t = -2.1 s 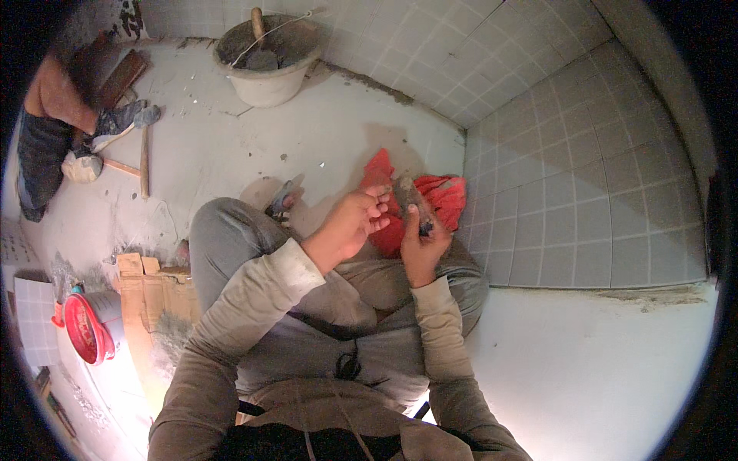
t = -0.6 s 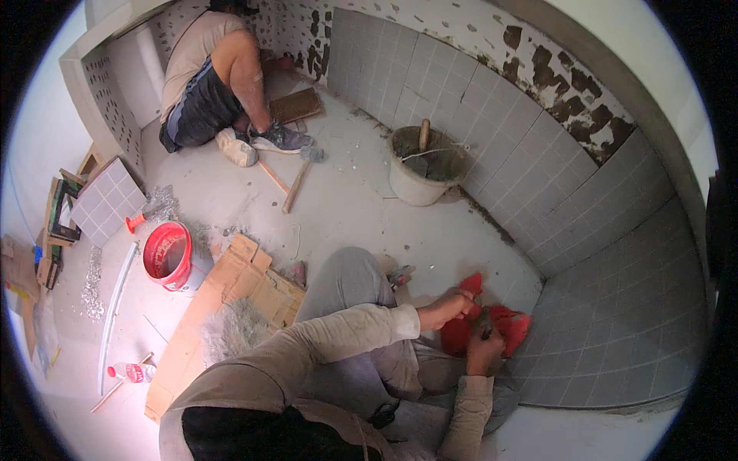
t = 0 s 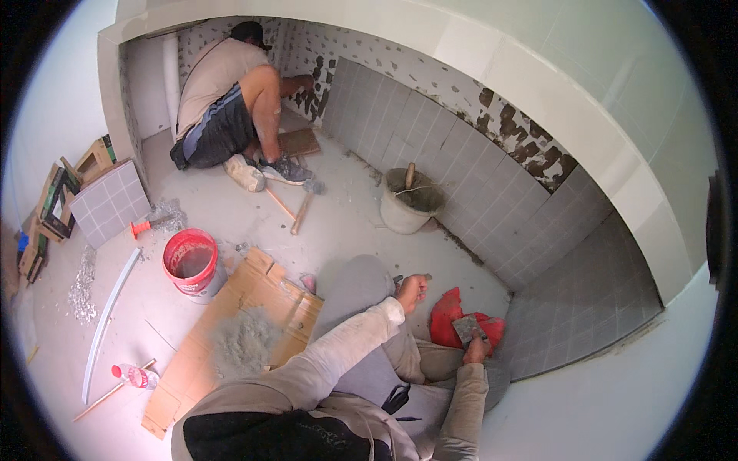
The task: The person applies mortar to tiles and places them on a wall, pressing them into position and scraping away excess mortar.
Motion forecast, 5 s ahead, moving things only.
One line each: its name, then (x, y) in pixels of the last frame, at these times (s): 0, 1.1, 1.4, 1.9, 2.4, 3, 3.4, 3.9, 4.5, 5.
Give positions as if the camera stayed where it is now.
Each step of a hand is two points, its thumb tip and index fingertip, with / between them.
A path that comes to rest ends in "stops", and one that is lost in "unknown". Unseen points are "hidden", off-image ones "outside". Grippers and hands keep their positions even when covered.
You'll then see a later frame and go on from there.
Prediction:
metal scraper with dark grip: (468, 330) (510, 271) (487, 293) (472, 313) (466, 356) (438, 315) (442, 312) (442, 310) (445, 310) (471, 321)
left hand: (433, 282)/(434, 282) (405, 263)/(417, 259) (427, 284)/(442, 277) (455, 288)/(465, 280) (380, 336)/(394, 330) (460, 271)/(471, 270) (568, 244)/(575, 238) (612, 226)/(614, 222) (599, 233)/(600, 227) (491, 294)/(505, 281)
right hand: (483, 332)/(487, 329) (522, 267)/(518, 269) (500, 291)/(495, 294) (484, 312)/(480, 309) (477, 359)/(481, 359) (450, 318)/(448, 318) (449, 310)/(448, 312) (446, 307)/(443, 312) (457, 314)/(454, 320) (464, 325)/(467, 329)

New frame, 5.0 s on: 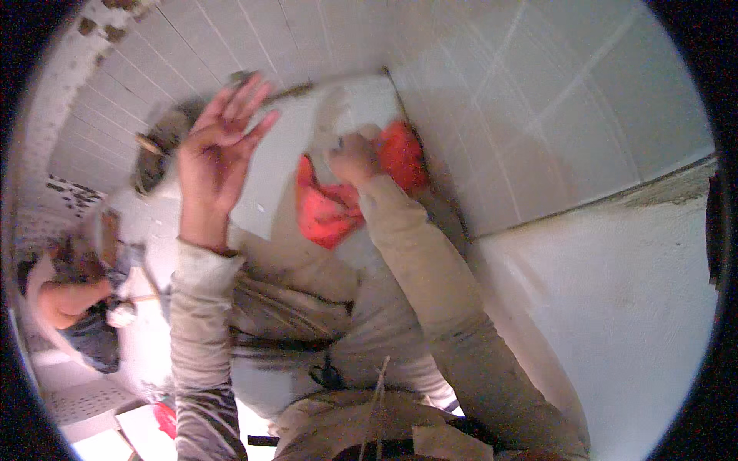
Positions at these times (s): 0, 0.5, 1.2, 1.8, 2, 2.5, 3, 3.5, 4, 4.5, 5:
metal scraper with dark grip: (333, 136) (329, 169) (327, 148) (337, 145) (302, 196) (174, 242) (127, 143) (230, 93) (265, 82) (263, 59) (251, 58)
left hand: (231, 126)/(246, 78) (214, 140)/(225, 120) (210, 143)/(219, 128) (239, 161)/(241, 156) (272, 223)/(258, 209) (148, 285)/(124, 261) (100, 165)/(101, 151) (236, 72)/(230, 32) (271, 78)/(260, 31) (278, 41)/(276, 12) (246, 28)/(277, 5)
right hand: (327, 152)/(341, 146) (337, 158)/(344, 153) (348, 169)/(342, 155) (350, 156)/(354, 135) (316, 206)/(328, 188) (462, 348)/(469, 342) (468, 424)/(486, 422) (464, 425)/(481, 434) (464, 417)/(473, 430) (462, 413)/(476, 426) (465, 420)/(476, 434)

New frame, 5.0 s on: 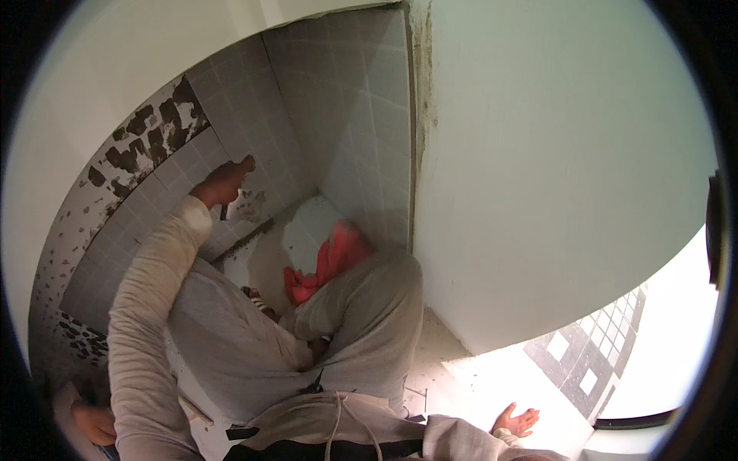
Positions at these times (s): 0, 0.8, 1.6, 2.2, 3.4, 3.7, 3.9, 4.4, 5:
metal scraper with dark grip: (243, 206) (294, 200) (291, 185) (276, 162) (362, 227) (418, 270) (454, 295) (471, 298) (466, 295)
left hand: (235, 187)/(248, 169) (284, 191)/(301, 178) (295, 182)/(305, 177) (274, 144)/(284, 136) (342, 227)/(342, 204) (311, 116)/(294, 92) (292, 40)/(277, 27) outside outside/(282, 8)
right hand: (515, 406)/(535, 411) (450, 431)/(471, 443) (452, 437)/(471, 446) (465, 436)/(480, 445) (354, 257)/(362, 253) (402, 287)/(409, 284) (439, 311)/(448, 307) (451, 318)/(460, 311) (451, 313)/(454, 312)

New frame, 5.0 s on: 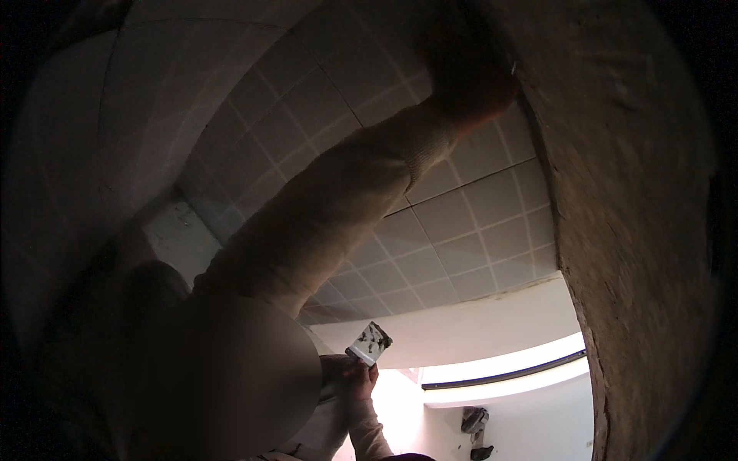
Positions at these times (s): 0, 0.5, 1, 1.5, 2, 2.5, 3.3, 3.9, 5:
metal scraper with dark grip: (369, 343) (372, 341) (369, 339) (369, 339) (368, 338) (371, 340) (342, 309) (309, 323) (326, 341)
left hand: (504, 44)/outside (489, 62)/(468, 1) (498, 59)/(483, 1) (484, 67)/(479, 18) (489, 74)/(492, 29) (511, 125)/(519, 79) (292, 320)/(324, 291) (284, 323)/(321, 300) (319, 298)/(333, 265)
right hand: (361, 358)/(359, 356) (365, 356)/(365, 352) (363, 355)/(362, 351) (364, 357)/(363, 353) (361, 356)/(361, 352) (362, 356)/(362, 351) (348, 327)/(338, 317) (317, 344)/(318, 334) (331, 357)/(333, 351)

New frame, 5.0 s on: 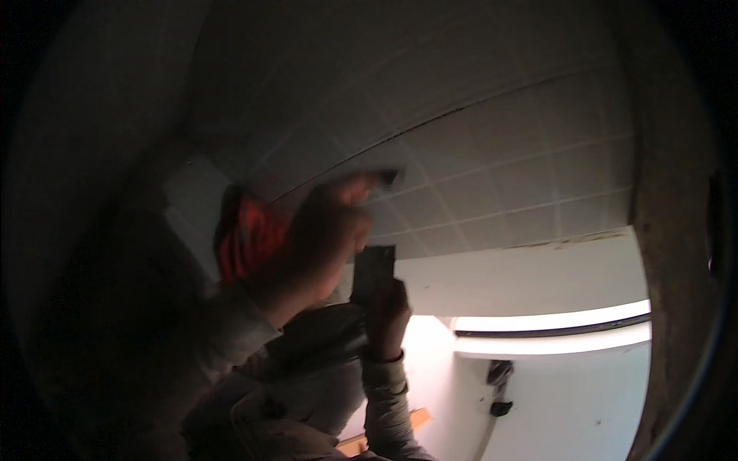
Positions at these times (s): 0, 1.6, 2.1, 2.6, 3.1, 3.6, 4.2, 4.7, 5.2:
metal scraper with dark grip: (374, 273) (379, 286) (380, 286) (381, 285) (381, 285) (378, 284) (380, 286) (384, 286) (391, 299)
right hand: (380, 292)/(382, 285) (386, 298)/(381, 293) (388, 298)/(383, 293) (385, 299)/(383, 291) (385, 301)/(389, 290) (385, 299)/(382, 293) (385, 299)/(381, 295) (390, 302)/(390, 292) (396, 308)/(395, 296)

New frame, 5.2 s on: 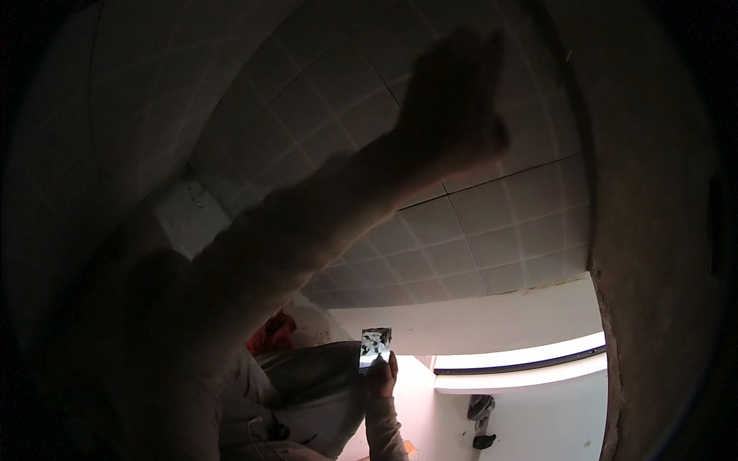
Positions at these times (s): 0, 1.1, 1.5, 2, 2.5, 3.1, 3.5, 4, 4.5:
metal scraper with dark grip: (375, 349) (343, 301) (339, 294) (341, 294) (337, 297) (323, 287) (319, 288) (314, 296) (308, 297)
left hand: (474, 113)/(488, 48) (304, 302)/(332, 270) (310, 311)/(326, 262) (312, 306)/(334, 268) (313, 313)/(335, 276) (315, 316)/(323, 279) (318, 301)/(326, 280) (376, 25)/(376, 1) outside
right hand: (379, 357)/(378, 346) (354, 317)/(358, 306) (350, 307)/(349, 306) (347, 307)/(346, 305) (339, 312)/(341, 310) (314, 316)/(324, 308) (312, 318)/(320, 308) (314, 318)/(318, 313) (308, 317)/(313, 312)

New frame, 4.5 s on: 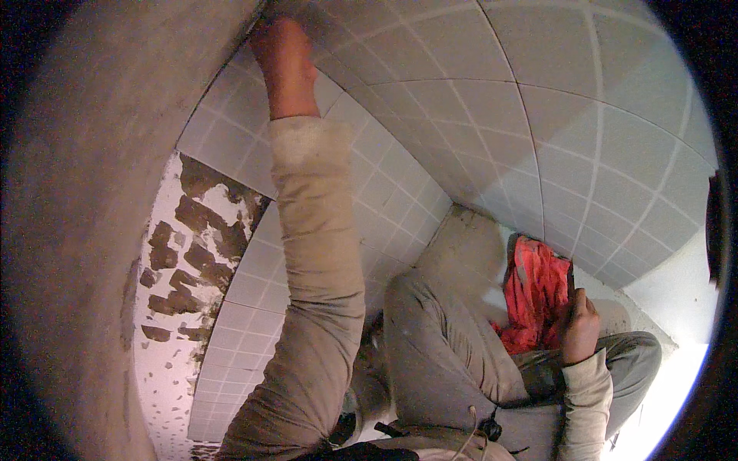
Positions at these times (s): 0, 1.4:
left hand: (284, 23)/(280, 19) (273, 54)/(270, 40)

